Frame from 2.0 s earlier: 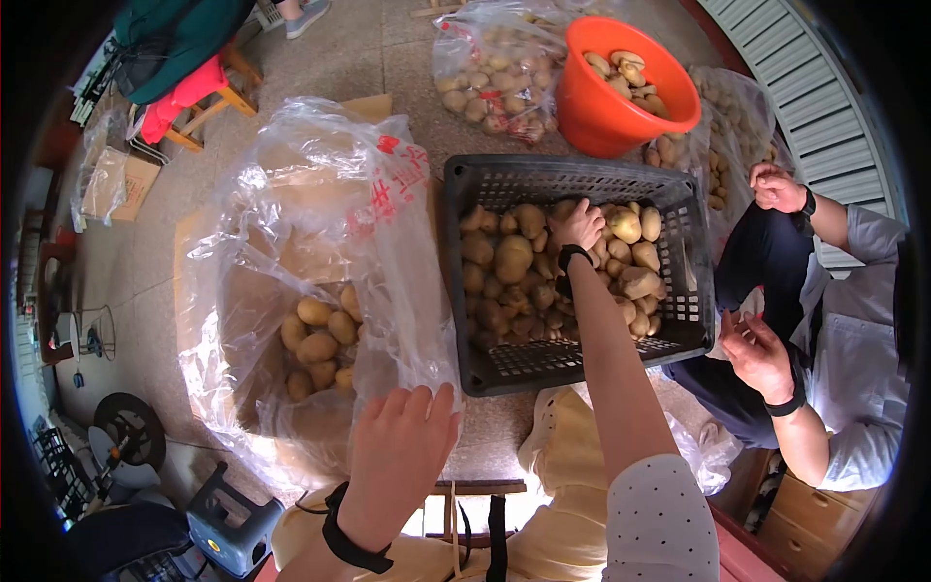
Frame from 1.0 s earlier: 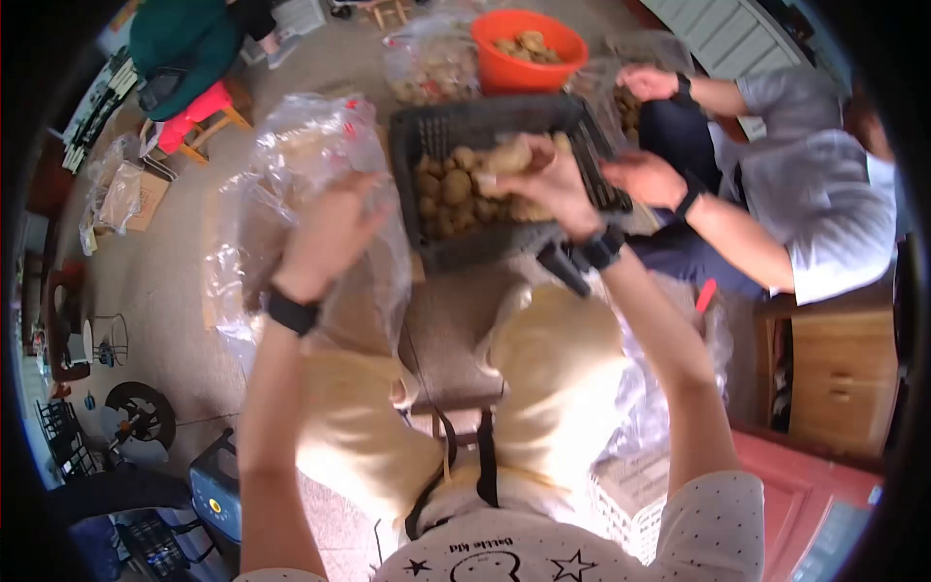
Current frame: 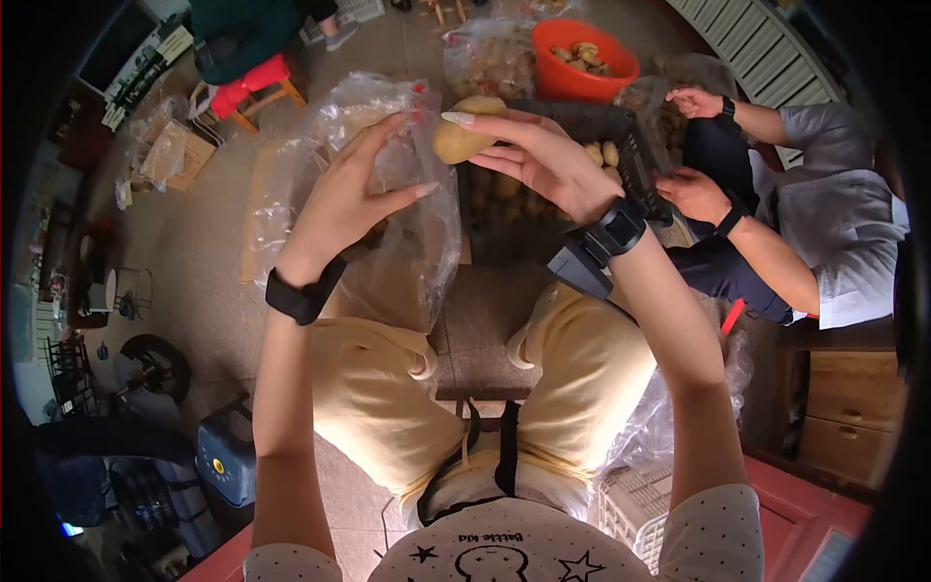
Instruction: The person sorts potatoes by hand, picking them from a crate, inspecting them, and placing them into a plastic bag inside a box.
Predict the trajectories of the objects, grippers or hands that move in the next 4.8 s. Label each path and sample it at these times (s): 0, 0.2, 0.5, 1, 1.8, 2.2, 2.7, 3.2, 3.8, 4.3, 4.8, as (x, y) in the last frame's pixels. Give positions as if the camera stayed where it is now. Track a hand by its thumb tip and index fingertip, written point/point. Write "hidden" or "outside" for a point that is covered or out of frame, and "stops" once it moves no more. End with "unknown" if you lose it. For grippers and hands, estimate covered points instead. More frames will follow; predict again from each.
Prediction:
large oblong potato: (465, 131) (466, 166) (478, 178) (467, 163) (434, 161) (446, 175) (445, 178) (457, 177) (471, 173) (411, 167) (353, 228)
left hand: (418, 188)/(407, 121) (449, 207)/(444, 140) (473, 202)/(477, 153) (471, 183)/(471, 136) (449, 170)/(430, 146) (452, 164)/(443, 172) (441, 157)/(450, 167) (438, 165)/(448, 180) (476, 203)/(467, 137) (430, 171)/(417, 165) (351, 225)/(324, 223)
right hand: (474, 123)/(464, 118) (473, 156)/(464, 156) (484, 164)/(473, 171) (480, 145)/(463, 165) (493, 147)/(485, 131) (482, 163)/(473, 132) (462, 214)/(449, 150) (454, 199)/(451, 166) (479, 142)/(469, 178) (477, 150)/(468, 198) (482, 162)/(479, 199)

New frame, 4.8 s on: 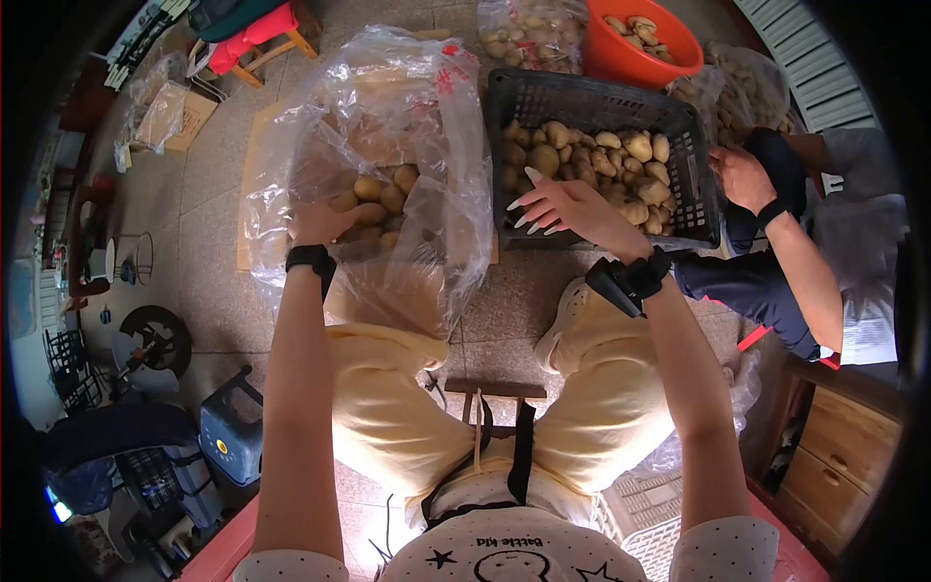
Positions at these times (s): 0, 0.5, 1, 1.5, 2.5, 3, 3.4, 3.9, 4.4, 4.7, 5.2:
large oval brown potato: hidden hidden hidden hidden hidden hidden hidden hidden (557, 169) (568, 181) (545, 197)
left hand: (362, 213)/(330, 205) (350, 223)/(332, 218) (519, 224)/(511, 210) (512, 215)/(493, 223) (509, 216)/(494, 209) (503, 223)/(488, 212) (505, 225)/(488, 214) (500, 209)/(481, 201) (505, 201)/(484, 203) (504, 168)/(496, 150) (496, 178)/(491, 140)
right hand: (535, 172)/(522, 209) (545, 172)/(536, 199) (536, 219)/(535, 221) (509, 256)/(531, 267) (557, 171)/(559, 174) (521, 194)/(522, 185) (522, 196)/(525, 197) (522, 192)/(527, 185) (555, 178)/(556, 171) (569, 183)/(558, 180) (562, 182)/(518, 195)

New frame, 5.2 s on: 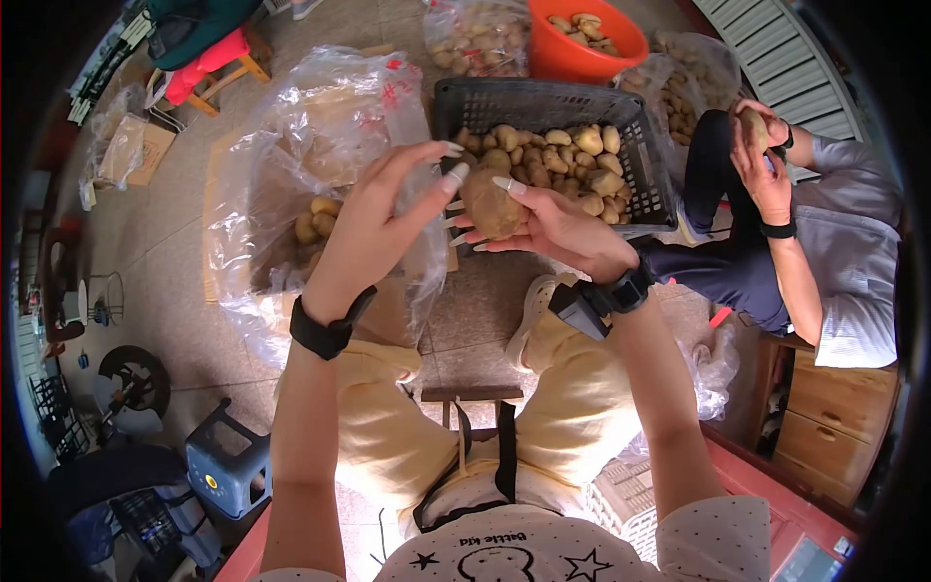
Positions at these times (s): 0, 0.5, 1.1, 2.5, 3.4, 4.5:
large oval brown potato: (492, 201) (485, 190) (446, 174) (350, 183) hidden hidden
left hand: (442, 187)/(435, 151) (474, 228)/(479, 157) (444, 173)/(445, 177) (361, 158)/(362, 180) (358, 191)/(342, 192) (458, 219)/(451, 202)
right hand: (506, 184)/(467, 202) (519, 156)/(459, 201) (514, 163)/(493, 193) (472, 210)/(483, 160) (589, 157)/(588, 150) (529, 159)/(540, 149)

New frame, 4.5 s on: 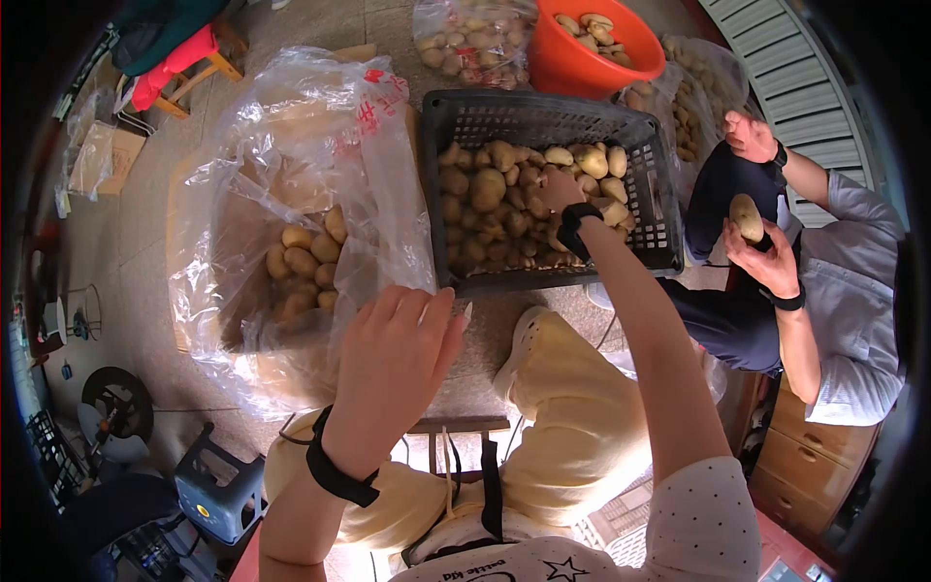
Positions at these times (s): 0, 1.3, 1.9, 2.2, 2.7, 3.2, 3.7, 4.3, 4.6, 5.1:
long brown potato: (540, 196) (528, 186) (540, 274) (535, 329) (548, 290) (476, 336) (437, 308) (305, 228) (299, 222) (297, 204)
left hand: (455, 324)/(446, 299) (445, 307)/(432, 272) (423, 304)/(406, 285) (409, 301)/(398, 275) (469, 347)/(464, 272) (471, 356)/(472, 286) (407, 270)/(440, 260) (328, 229)/(291, 230) (311, 204)/(308, 224) (312, 201)/(315, 215)
right hand: (529, 189)/(541, 176) (515, 191)/(536, 161) (547, 278)/(542, 215) (552, 322)/(520, 253) (572, 264)/(523, 260) (514, 295)/(470, 315) (517, 287)/(472, 324) (506, 300)/(502, 290) (500, 307)/(503, 297) (501, 309)/(524, 326)

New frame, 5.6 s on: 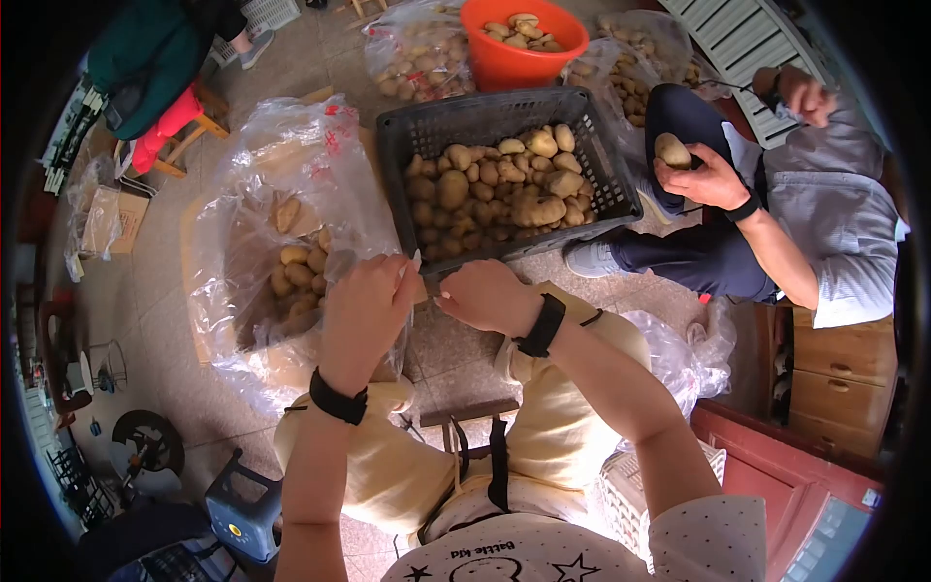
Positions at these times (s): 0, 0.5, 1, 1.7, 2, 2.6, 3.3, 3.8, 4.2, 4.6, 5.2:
oval yellow-brown potato: hidden hidden hidden hidden hidden hidden (550, 170) (456, 221) (424, 265) (423, 247) (420, 235)
left hand: (412, 266)/(400, 276) (416, 275)/(404, 289) (413, 281)/(404, 284) (415, 280)/(408, 278) (409, 279)/(404, 274) (405, 277)/(399, 269) (404, 266)/(395, 265) (387, 266)/(377, 269) (355, 261)/(355, 243) (344, 260)/(345, 236) (384, 268)/(370, 222)
right hand: (441, 301)/(461, 302) (442, 298)/(455, 296) (443, 298)/(456, 297) (529, 170)/(527, 173) (571, 195)/(578, 189) (567, 204)/(579, 204) (546, 183)/(561, 167) (466, 250)/(441, 197) (438, 300)/(396, 239) (430, 280)/(405, 227) (423, 204)/(412, 240)

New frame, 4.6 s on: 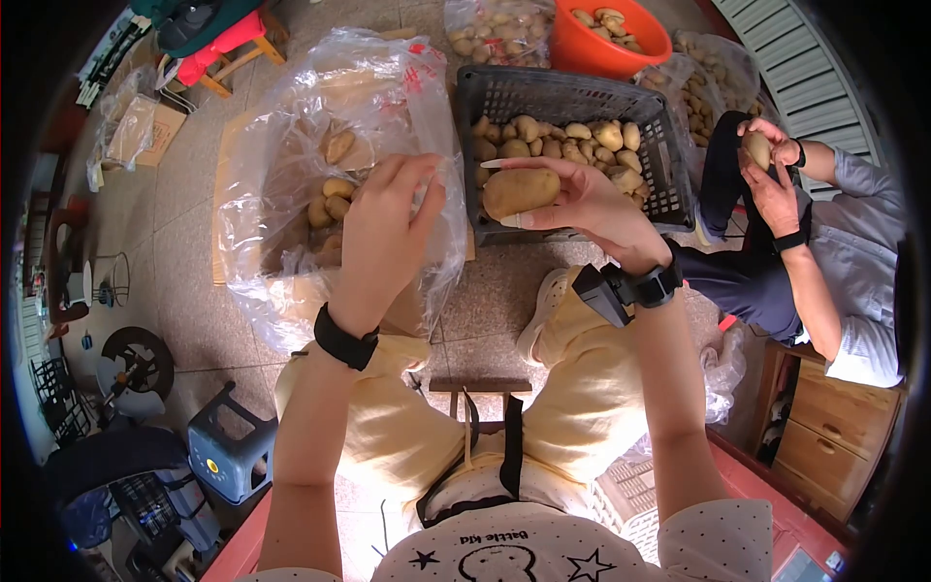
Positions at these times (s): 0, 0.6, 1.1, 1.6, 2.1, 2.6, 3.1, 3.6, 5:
oval yellow-brown potato: (521, 192) (522, 179) (499, 195) (468, 177) (427, 175) (340, 184) hidden hidden hidden
left hand: (432, 184)/(437, 161) (481, 200)/(474, 150) (501, 237)/(496, 148) (472, 161)/(486, 163) (453, 157)/(447, 167) (361, 183)/(327, 194) (362, 162)/(353, 168) (533, 221)/(498, 244) (489, 207)/(466, 215)
right hand: (523, 227)/(502, 168) (542, 146)/(505, 184) (519, 151)/(483, 186) (533, 142)/(481, 212) (539, 144)/(493, 215) (532, 144)/(494, 205) (655, 122)/(611, 137) (573, 178)/(575, 177) (541, 171)/(542, 137)

